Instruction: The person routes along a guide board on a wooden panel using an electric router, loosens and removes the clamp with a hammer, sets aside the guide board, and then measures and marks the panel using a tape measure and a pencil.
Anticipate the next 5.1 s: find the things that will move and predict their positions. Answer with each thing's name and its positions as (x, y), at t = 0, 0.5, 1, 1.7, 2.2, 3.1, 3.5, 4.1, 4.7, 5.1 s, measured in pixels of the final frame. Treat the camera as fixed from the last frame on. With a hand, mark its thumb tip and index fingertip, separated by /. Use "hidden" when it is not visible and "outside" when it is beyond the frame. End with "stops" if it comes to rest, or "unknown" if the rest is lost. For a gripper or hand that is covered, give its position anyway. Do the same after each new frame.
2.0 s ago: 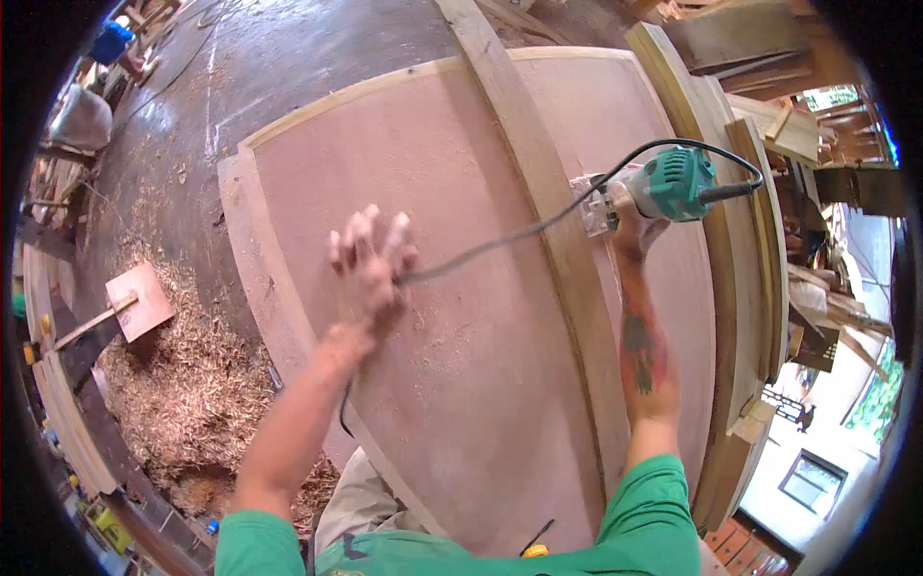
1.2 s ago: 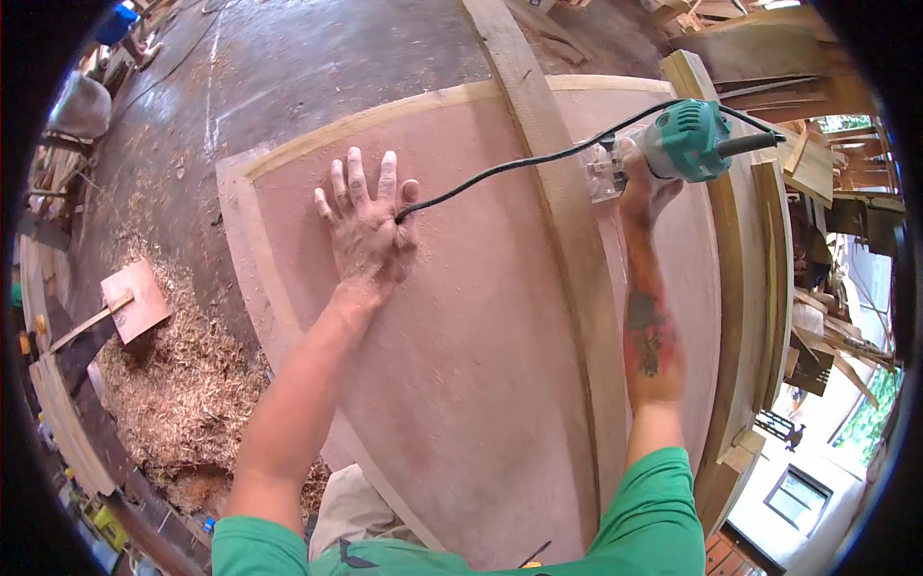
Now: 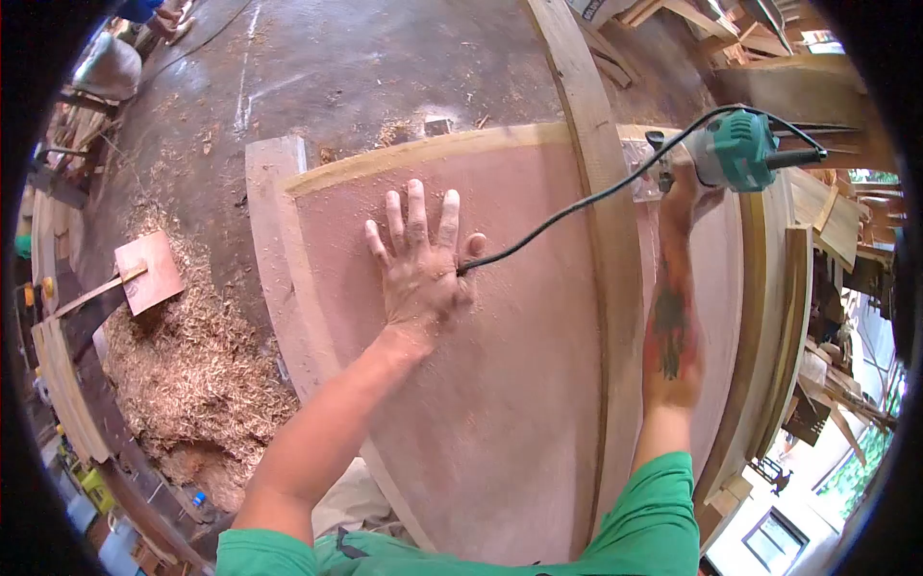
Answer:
teal and silver corded electric router: (715, 153) (712, 153) (703, 126) (697, 104) (695, 96) (697, 92) (694, 95) (698, 102) (702, 113) (702, 118)
right hand: (678, 150)/(696, 144) (678, 139)/(692, 133) (671, 115)/(688, 112) (668, 99)/(680, 90) (663, 87)/(680, 83) (659, 85)/(675, 78) (661, 90)/(674, 83) (665, 98)/(678, 85) (669, 106)/(678, 98) (670, 110)/(680, 102)

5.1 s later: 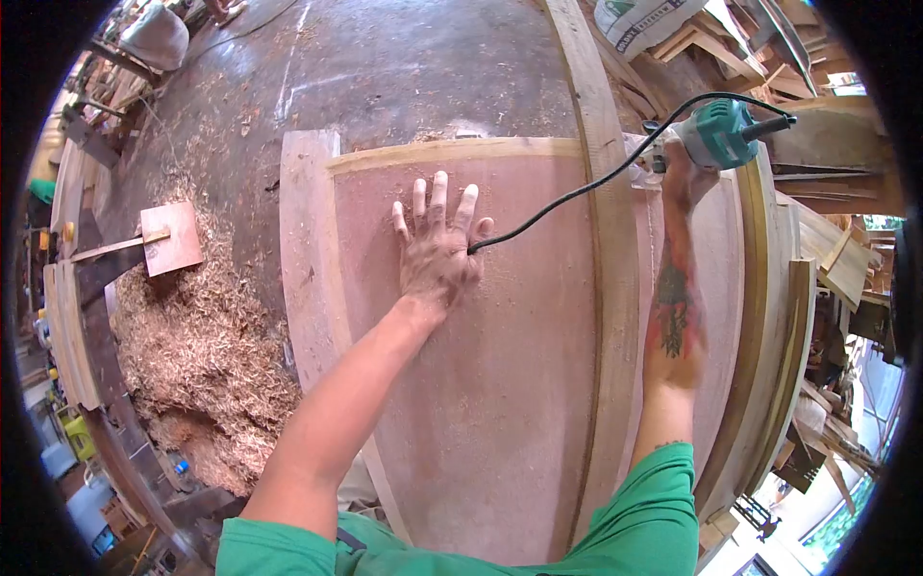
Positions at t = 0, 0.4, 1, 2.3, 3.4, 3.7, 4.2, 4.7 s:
teal and silver corded electric router: (702, 141) (703, 149) (710, 194) (721, 271) (717, 337) (715, 355) (702, 402) (692, 433)
left hand: (485, 222)/(467, 185) (481, 221)/(466, 185) (480, 222)/(469, 183) (493, 220)/(468, 173) (498, 233)/(459, 170) (500, 238)/(462, 173) (492, 237)/(476, 181) (492, 441)/(518, 381)
right hand: (673, 132)/(683, 126) (673, 139)/(685, 133) (680, 182)/(693, 171) (690, 257)/(704, 247) (687, 321)/(702, 311) (686, 341)/(701, 330) (679, 385)/(701, 374) (667, 422)/(694, 415)

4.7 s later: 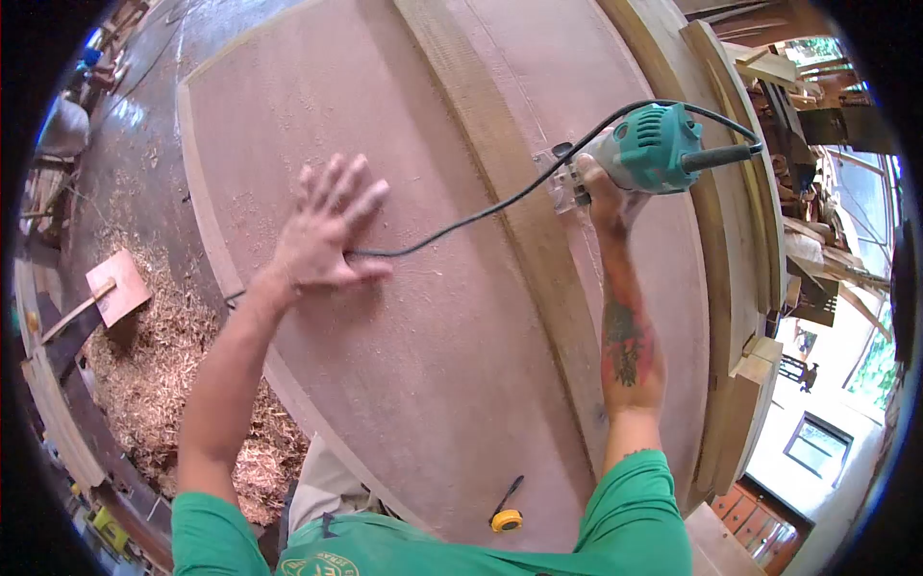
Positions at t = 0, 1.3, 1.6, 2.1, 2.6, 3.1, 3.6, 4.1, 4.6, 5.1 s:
teal and silver corded electric router: (632, 157) (651, 262) (657, 292) (660, 324) (664, 357) (665, 380) (667, 408) (663, 434) (665, 446) (666, 447)
left hand: (385, 273)/(378, 180) (509, 176)/(468, 111) (509, 173)/(466, 109) (511, 172)/(467, 106) (509, 168)/(461, 102) (505, 162)/(459, 96) (516, 207)/(485, 139) (593, 353)/(604, 308) (621, 354)/(626, 329) (622, 356)/(626, 330)
right hand: (586, 153)/(616, 132) (612, 266)/(635, 242) (620, 292)/(643, 268) (628, 317)/(653, 294) (631, 350)/(656, 329) (633, 375)/(656, 355) (635, 404)/(667, 388) (635, 433)/(655, 417) (639, 445)/(664, 429) (662, 469)/(672, 427)

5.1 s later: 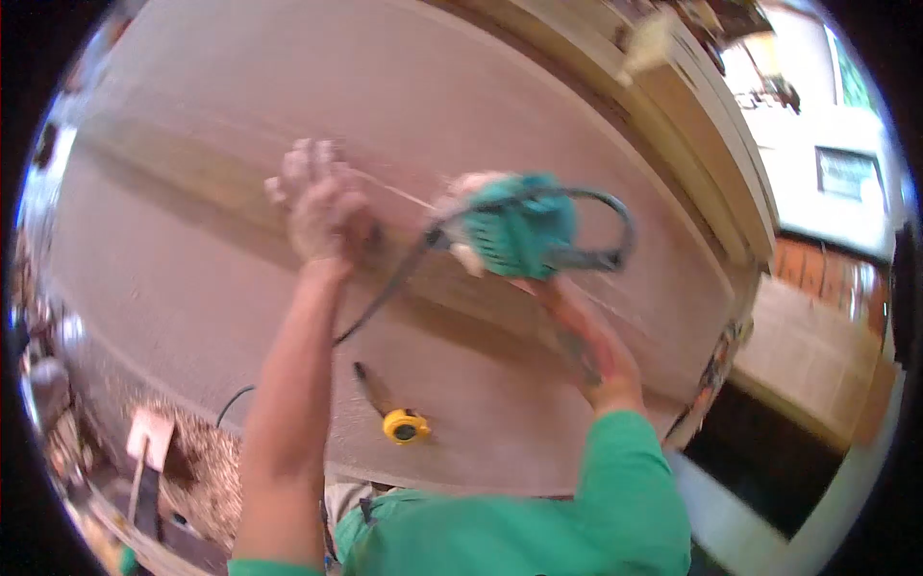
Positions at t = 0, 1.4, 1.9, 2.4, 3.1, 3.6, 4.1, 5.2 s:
teal and silver corded electric router: (502, 226) (554, 262) (588, 283) (615, 302) (636, 316) (638, 310) hidden (632, 306)
left hand: (345, 166)/(329, 140) (329, 162)/(310, 138) (327, 159)/(307, 135) (329, 158)/(307, 132) (330, 157)/(306, 130) (329, 165)/(311, 148) unknown
right hand: (517, 265)/(496, 192) (504, 279)/(521, 223) (540, 302)/(568, 259) (568, 314)/(597, 264) (597, 326)/(620, 284) (594, 324)/(601, 279) unknown

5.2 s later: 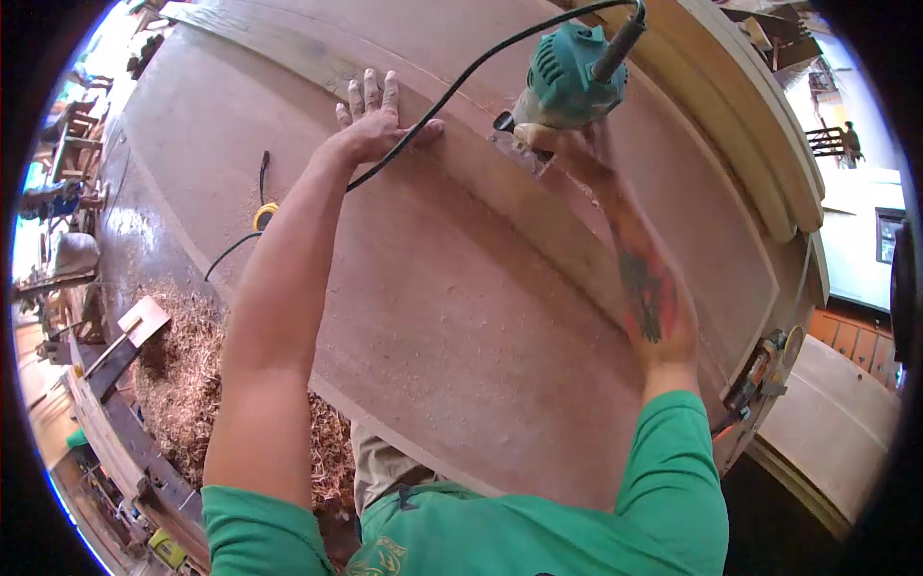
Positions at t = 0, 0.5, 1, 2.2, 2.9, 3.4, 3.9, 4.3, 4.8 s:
teal and silver corded electric router: (562, 92) (634, 165) (666, 211) (726, 311) (737, 354) (744, 378) (757, 398) (759, 399) (764, 404)
right hand: (523, 125)/(530, 102) (599, 192)/(606, 164) (639, 246)/(648, 214) (690, 325)/(709, 282) (713, 364)/(728, 320) (732, 368)/(741, 345) (742, 390)/(751, 367) (736, 400)/(753, 371) (743, 408)/(758, 376)

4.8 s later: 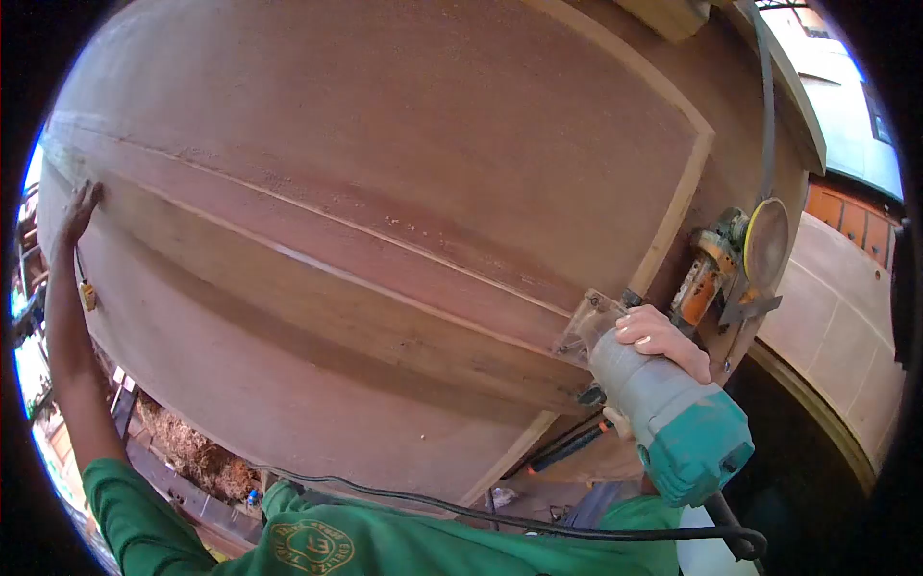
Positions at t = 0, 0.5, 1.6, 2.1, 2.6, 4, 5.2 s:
teal and silver corded electric router: (663, 410) (679, 412) (617, 385) (577, 545) outside (671, 433) (672, 453)
right hand: (609, 411)/(645, 341) (663, 392)/(662, 354) (545, 381)/(587, 325) (558, 543)/(530, 515) outside (673, 434)/(676, 428) (546, 458)/(601, 447)

